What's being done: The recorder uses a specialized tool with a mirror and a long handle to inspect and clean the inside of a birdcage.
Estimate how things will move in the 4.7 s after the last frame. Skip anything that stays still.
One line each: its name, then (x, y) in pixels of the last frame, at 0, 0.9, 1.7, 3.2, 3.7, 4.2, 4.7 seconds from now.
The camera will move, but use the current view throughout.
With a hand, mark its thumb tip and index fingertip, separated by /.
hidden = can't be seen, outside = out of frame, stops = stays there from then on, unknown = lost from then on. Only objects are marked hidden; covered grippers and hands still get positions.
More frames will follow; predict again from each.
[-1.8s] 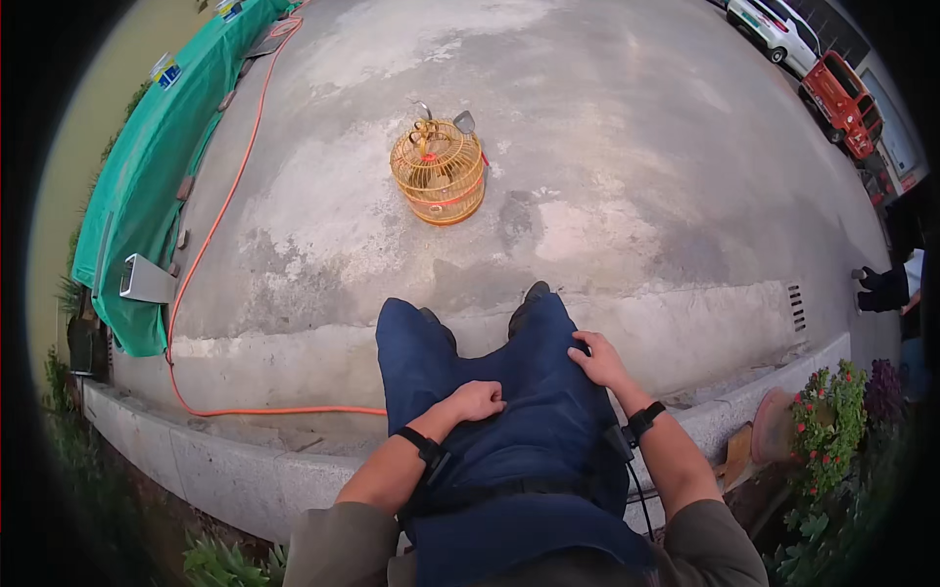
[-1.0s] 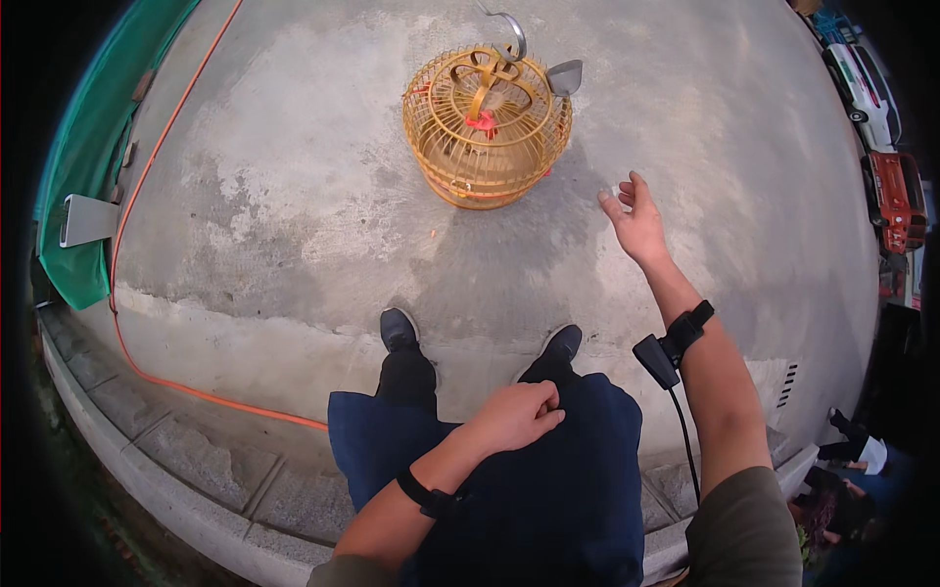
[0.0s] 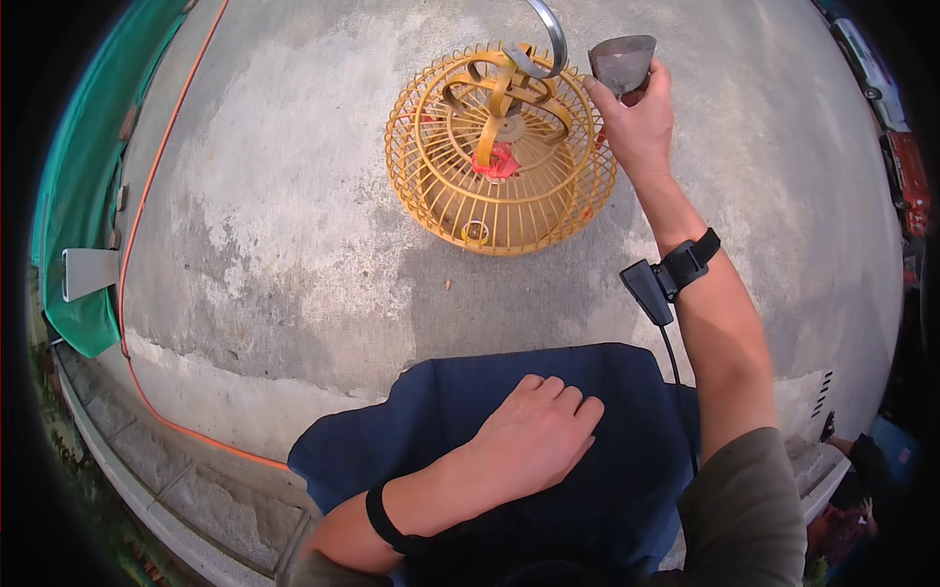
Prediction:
long-handled metal scoop with red grip: (620, 81) (615, 77) (663, 262) (628, 290) (620, 265) (612, 236) (605, 249)
left hand: (583, 442)/(582, 420) (573, 394)/(569, 378) (651, 334)/(647, 270) (496, 143)/(471, 110) (556, 238)/(540, 178) (572, 468)/(588, 423) (538, 465)/(564, 429)
right hand: (588, 81)/(633, 58) (592, 78)/(629, 52) (655, 341)/(664, 186) (676, 349)/(674, 341) (672, 312)/(665, 293) (672, 257)/(655, 240) (663, 287)/(646, 261)

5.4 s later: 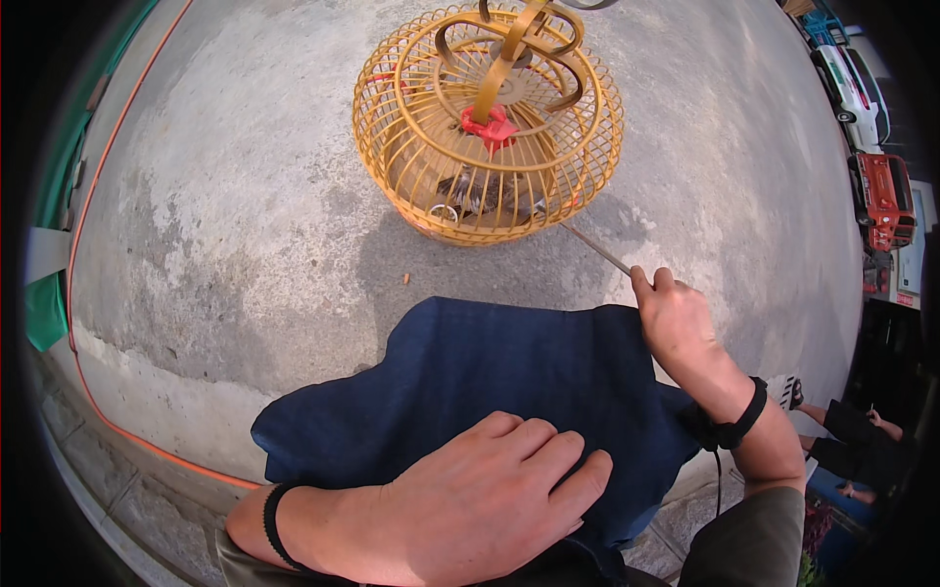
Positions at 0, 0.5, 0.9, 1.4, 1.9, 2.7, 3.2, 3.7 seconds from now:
long-handled metal scoop with red grip: (592, 245) (593, 217) (595, 232) (592, 253) (596, 255) (569, 262) (560, 261) (558, 260)
left hand: (582, 523)/(612, 460) (567, 531)/(602, 479) (557, 525)/(591, 475) (570, 534)/(605, 483) (556, 530)/(593, 471) (591, 491)/(618, 436) (599, 489)/(625, 434) (606, 488)/(632, 435)
right hand: (652, 300)/(646, 276) (671, 232)/(653, 226) (674, 266)/(647, 248) (647, 306)/(642, 285) (641, 281)/(626, 275) (601, 301)/(589, 294) (582, 297)/(572, 290) (576, 294)/(568, 289)

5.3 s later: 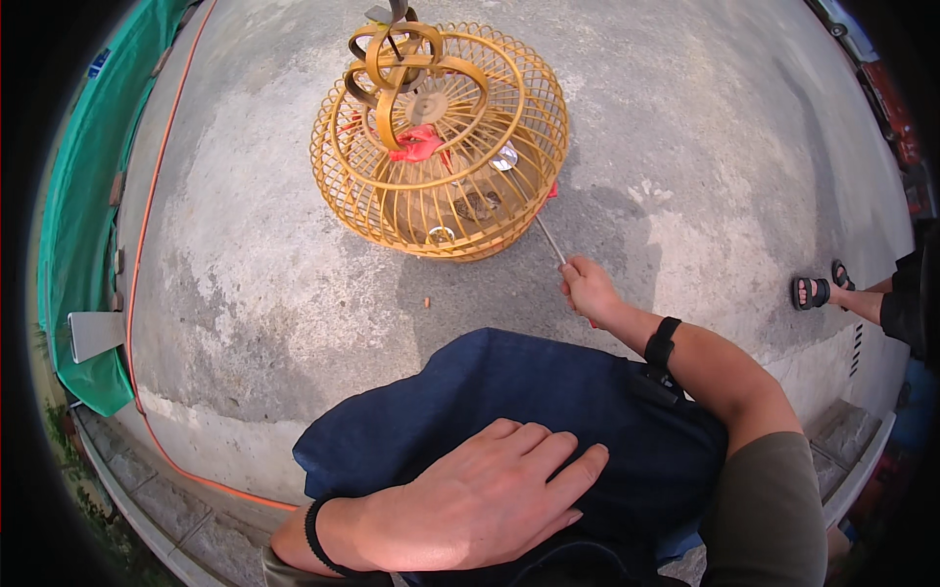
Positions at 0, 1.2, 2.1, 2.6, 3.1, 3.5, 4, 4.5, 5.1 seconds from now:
long-handled metal scoop with red grip: (548, 236) (564, 241) (554, 231) (566, 227) (538, 202) (518, 208) (517, 215) (509, 214) (519, 210)
left hand: (571, 517)/(596, 455) (588, 496)/(611, 438) (586, 497)/(611, 440) (591, 488)/(613, 442) (589, 489)/(608, 432) (584, 485)/(603, 421) (574, 472)/(594, 404) (575, 472)/(596, 405) (588, 476)/(608, 409)
right hand: (564, 266)/(560, 273) (596, 285)/(598, 298) (586, 264)/(588, 280) (608, 285)/(615, 305) (601, 226)/(617, 239) (580, 205)/(587, 208) (578, 205)/(585, 207) (565, 214)/(567, 214) (581, 223)/(584, 234)

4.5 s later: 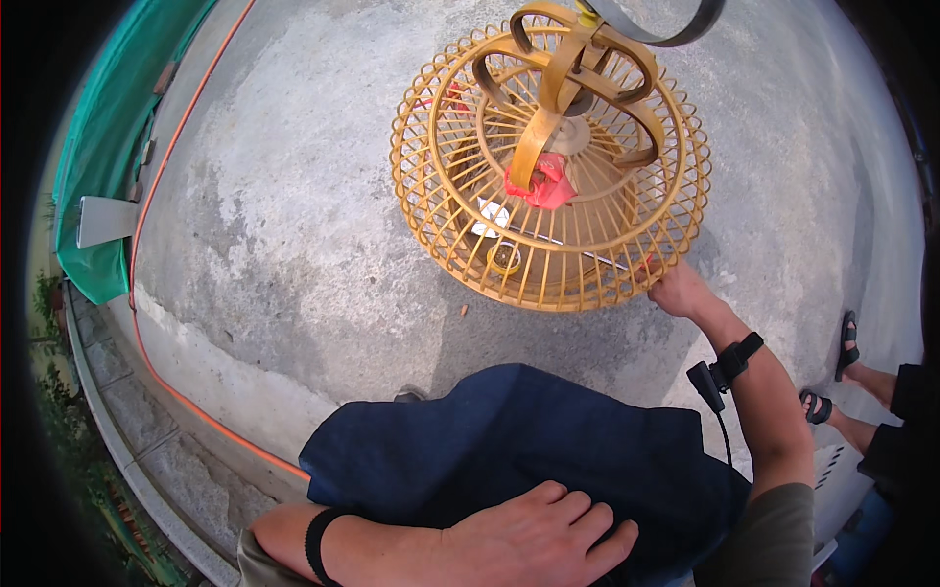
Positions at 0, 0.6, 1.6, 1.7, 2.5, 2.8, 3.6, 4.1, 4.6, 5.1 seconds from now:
long-handled metal scoop with red grip: (580, 251) (592, 250) (579, 238) (580, 239) (583, 246) (582, 238) (580, 236) (583, 230) (574, 231) (589, 229)
left hand: (587, 581)/(627, 533) (594, 582)/(632, 533) (581, 581)/(611, 553) (581, 581)/(611, 552) (597, 570)/(626, 536) (588, 575)/(621, 541) (586, 574)/(620, 543) (576, 579)/(607, 547) (572, 585)/(616, 540) (587, 579)/(623, 547)
right hand: (638, 275)/(638, 273) (650, 290)/(647, 299) (630, 269)/(637, 270) (630, 271)/(637, 272) (647, 280)/(657, 292) (632, 268)/(642, 274) (640, 281)/(643, 296) (631, 276)/(633, 276) (632, 282)/(638, 291) (647, 285)/(654, 300)

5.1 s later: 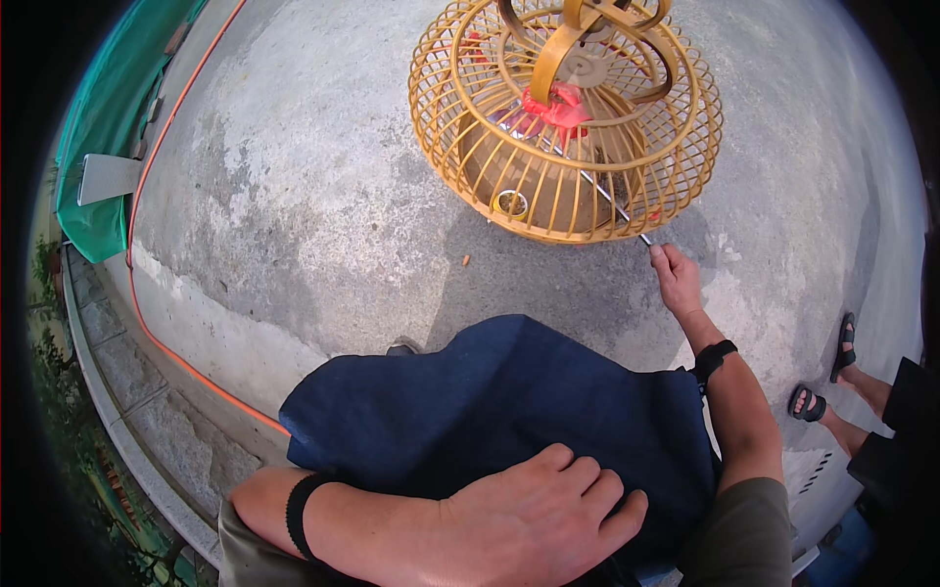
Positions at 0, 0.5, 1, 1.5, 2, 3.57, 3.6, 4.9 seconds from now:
long-handled metal scoop with red grip: (598, 188) (638, 235) (590, 198) (620, 194) (633, 245) (619, 202) stops
left hand: (593, 540)/(633, 503) (592, 533)/(629, 498) (584, 540)/(628, 504) (585, 540)/(629, 506) (559, 544)/(612, 513) (606, 512)/(644, 489) (604, 519)/(641, 489) (603, 531)/(639, 506)
right hand: (654, 247)/(660, 265) (690, 268)/(702, 279) (651, 242)/(660, 256) (649, 266)/(645, 285) (645, 288)/(633, 290) (635, 240)/(621, 241) (634, 238)/(622, 240) (647, 267)/(638, 282)

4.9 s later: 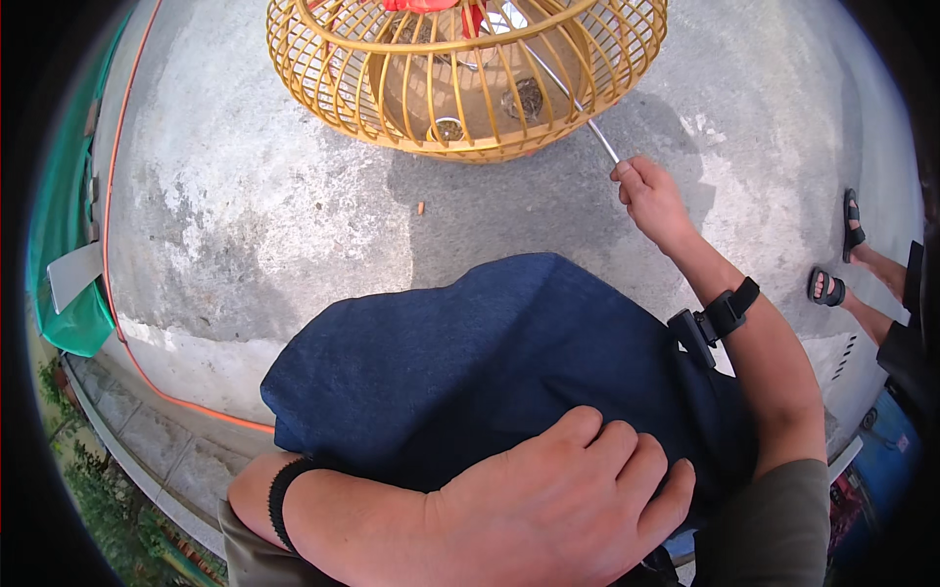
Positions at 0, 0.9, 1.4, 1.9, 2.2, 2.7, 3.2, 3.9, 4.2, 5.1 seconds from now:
long-handled metal scoop with red grip: (574, 104) (569, 89) (580, 100) (576, 104) (578, 104) (601, 128) (588, 113) (593, 115) (612, 144) (608, 173)
left hand: (629, 509)/(669, 471) (635, 515)/(680, 476) (644, 513)/(684, 475) (643, 516)/(688, 475) (632, 518)/(681, 480) (589, 548)/(645, 509) (586, 562)/(642, 525) (580, 551)/(642, 498) (571, 522)/(616, 465) (599, 491)/(648, 428)
right hand: (623, 165)/(617, 184) (607, 158)/(604, 185) (615, 171)/(614, 197) (614, 172)/(615, 198) (620, 173)/(620, 198) (658, 189)/(664, 215) (644, 166)/(653, 199) (647, 175)/(652, 205) (659, 216)/(656, 243) (647, 247)/(648, 256)

